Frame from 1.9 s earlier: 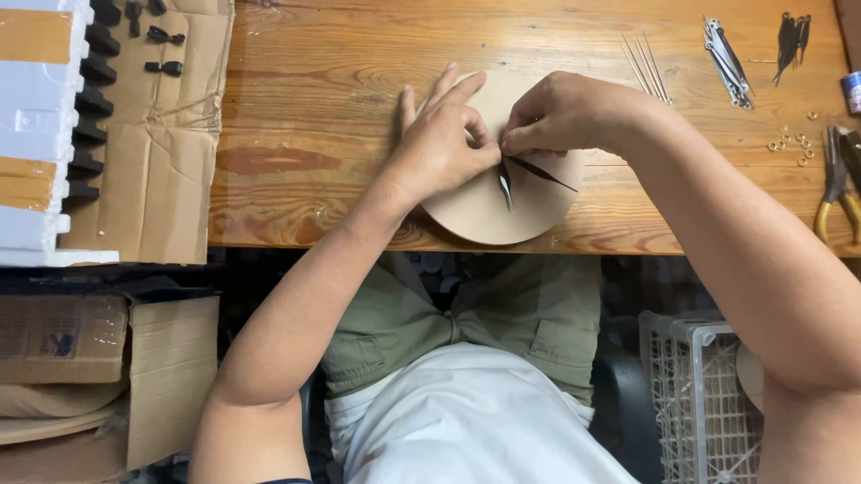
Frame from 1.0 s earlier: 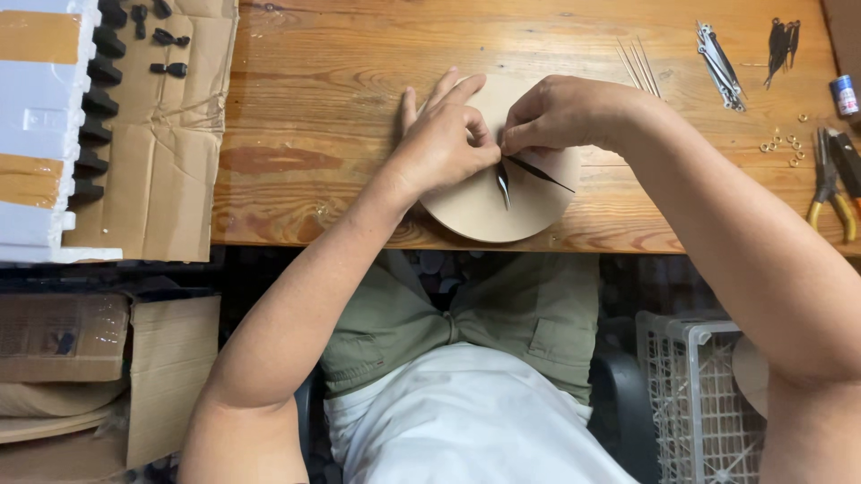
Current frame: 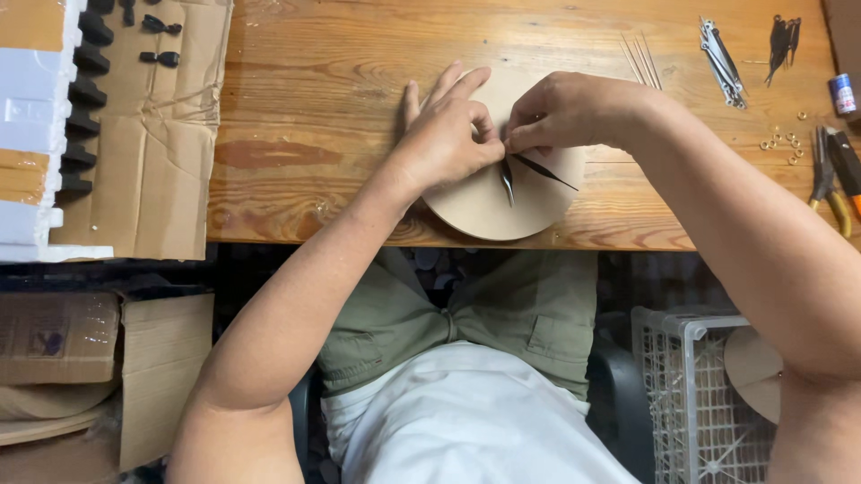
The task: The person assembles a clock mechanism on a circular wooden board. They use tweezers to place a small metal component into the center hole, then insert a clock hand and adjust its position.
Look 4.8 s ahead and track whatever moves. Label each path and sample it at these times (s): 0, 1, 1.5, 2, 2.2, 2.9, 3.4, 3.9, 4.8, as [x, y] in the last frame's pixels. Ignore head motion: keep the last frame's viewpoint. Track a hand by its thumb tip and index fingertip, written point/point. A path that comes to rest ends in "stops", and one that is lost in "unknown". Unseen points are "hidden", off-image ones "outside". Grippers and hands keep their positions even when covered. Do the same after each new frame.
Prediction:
left hand: [499, 151]/[487, 157] [498, 150]/[487, 155] [500, 151]/[489, 156] [501, 145]/[489, 155] [499, 140]/[488, 152] [502, 143]/[490, 153] [506, 143]/[492, 153] [505, 147]/[489, 151] [485, 164]/[499, 152]

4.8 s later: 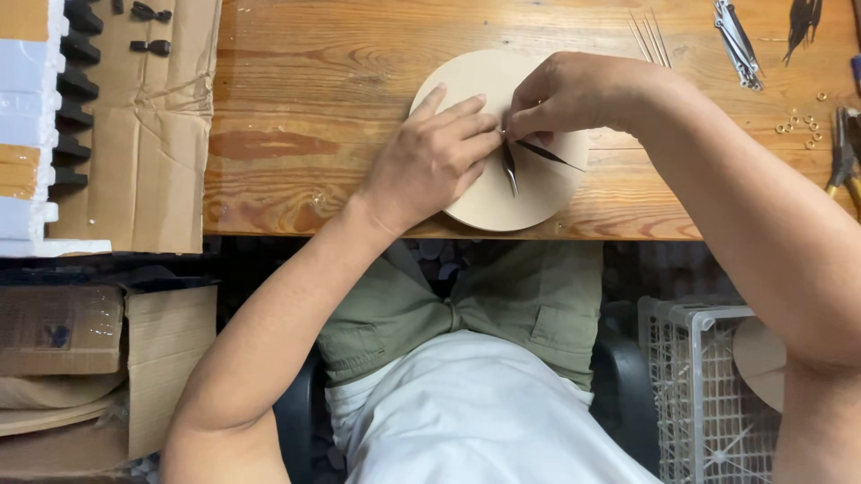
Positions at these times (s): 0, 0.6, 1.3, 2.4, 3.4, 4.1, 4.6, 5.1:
left hand: [484, 152]/[499, 140] [479, 144]/[498, 141] [477, 136]/[483, 150] stops

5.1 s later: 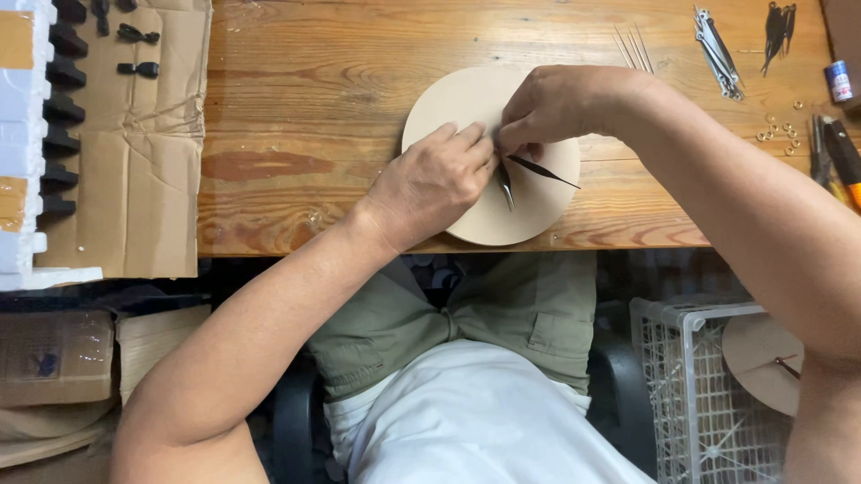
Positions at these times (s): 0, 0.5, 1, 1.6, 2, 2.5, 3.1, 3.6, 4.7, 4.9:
long black clock hand with silver back: [540, 169] [540, 170] [535, 173] [533, 173] [548, 158] [737, 90] [709, 89] stops
left hand: [475, 152]/[476, 166] [475, 153]/[477, 168] [474, 149]/[486, 158] [476, 153]/[491, 149] [483, 156]/[491, 150] [480, 158]/[495, 149] [479, 156]/[494, 148] [480, 153]/[495, 145] [538, 134]/[531, 130] [528, 135]/[523, 141]
right hand: [508, 143]/[530, 158] [508, 144]/[530, 160] [509, 149]/[530, 162] [512, 157]/[510, 160] [522, 138]/[530, 144] [739, 69]/[733, 66] [735, 68]/[743, 65] [728, 67]/[734, 69] [586, 142]/[585, 144] [570, 151]/[568, 149]

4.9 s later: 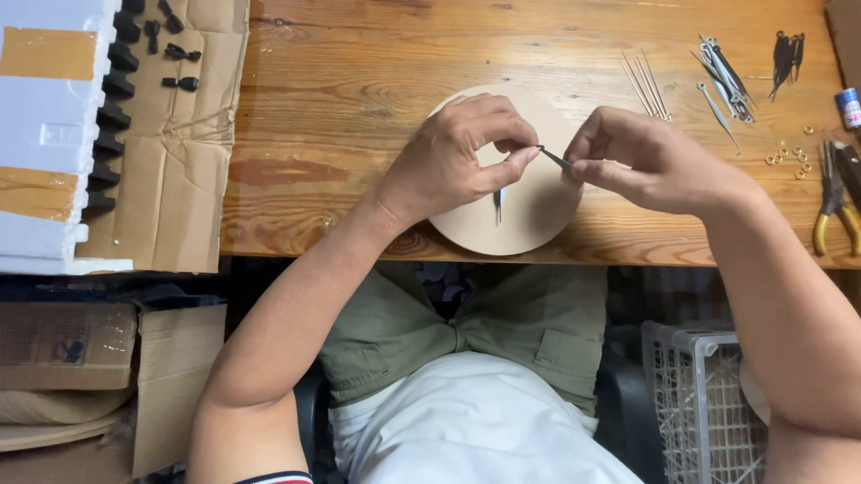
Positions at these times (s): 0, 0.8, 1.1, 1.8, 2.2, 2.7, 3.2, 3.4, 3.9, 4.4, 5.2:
long black clock hand: [562, 163] [536, 155] [532, 158] [533, 161] [539, 159] [537, 161] [540, 167] [541, 170] [543, 176] stops
left hand: [533, 149]/[528, 155] [477, 172]/[475, 165] [485, 169]/[483, 147] [493, 168]/[490, 133] [493, 166]/[491, 135] [495, 167]/[495, 152] [480, 172]/[494, 172] [482, 171]/[494, 168] [483, 168]/[495, 167] [483, 158]/[488, 176] [477, 163]/[477, 182]
right hand: [576, 167]/[574, 165] [522, 165]/[520, 156] [518, 166]/[515, 157] [516, 172]/[511, 160] [516, 168]/[512, 164] [508, 166]/[523, 160] [521, 163]/[519, 165] [515, 164]/[519, 167] [515, 164]/[519, 168] [517, 161]/[526, 168] [519, 163]/[526, 170]

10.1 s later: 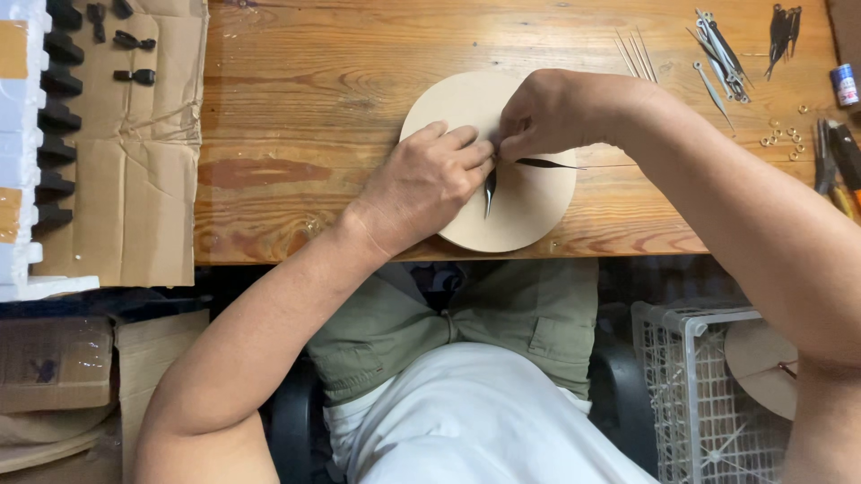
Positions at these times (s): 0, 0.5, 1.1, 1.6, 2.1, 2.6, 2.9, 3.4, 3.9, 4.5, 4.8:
left hand: [467, 154]/[474, 173] [468, 156]/[469, 176] [465, 159]/[471, 172] [468, 158]/[473, 173] [471, 170]/[478, 170] [481, 164]/[476, 168] [471, 171]/[485, 162] [474, 166]/[485, 159] [488, 143]/[471, 66] [491, 152]/[472, 77] [479, 150]/[477, 95]

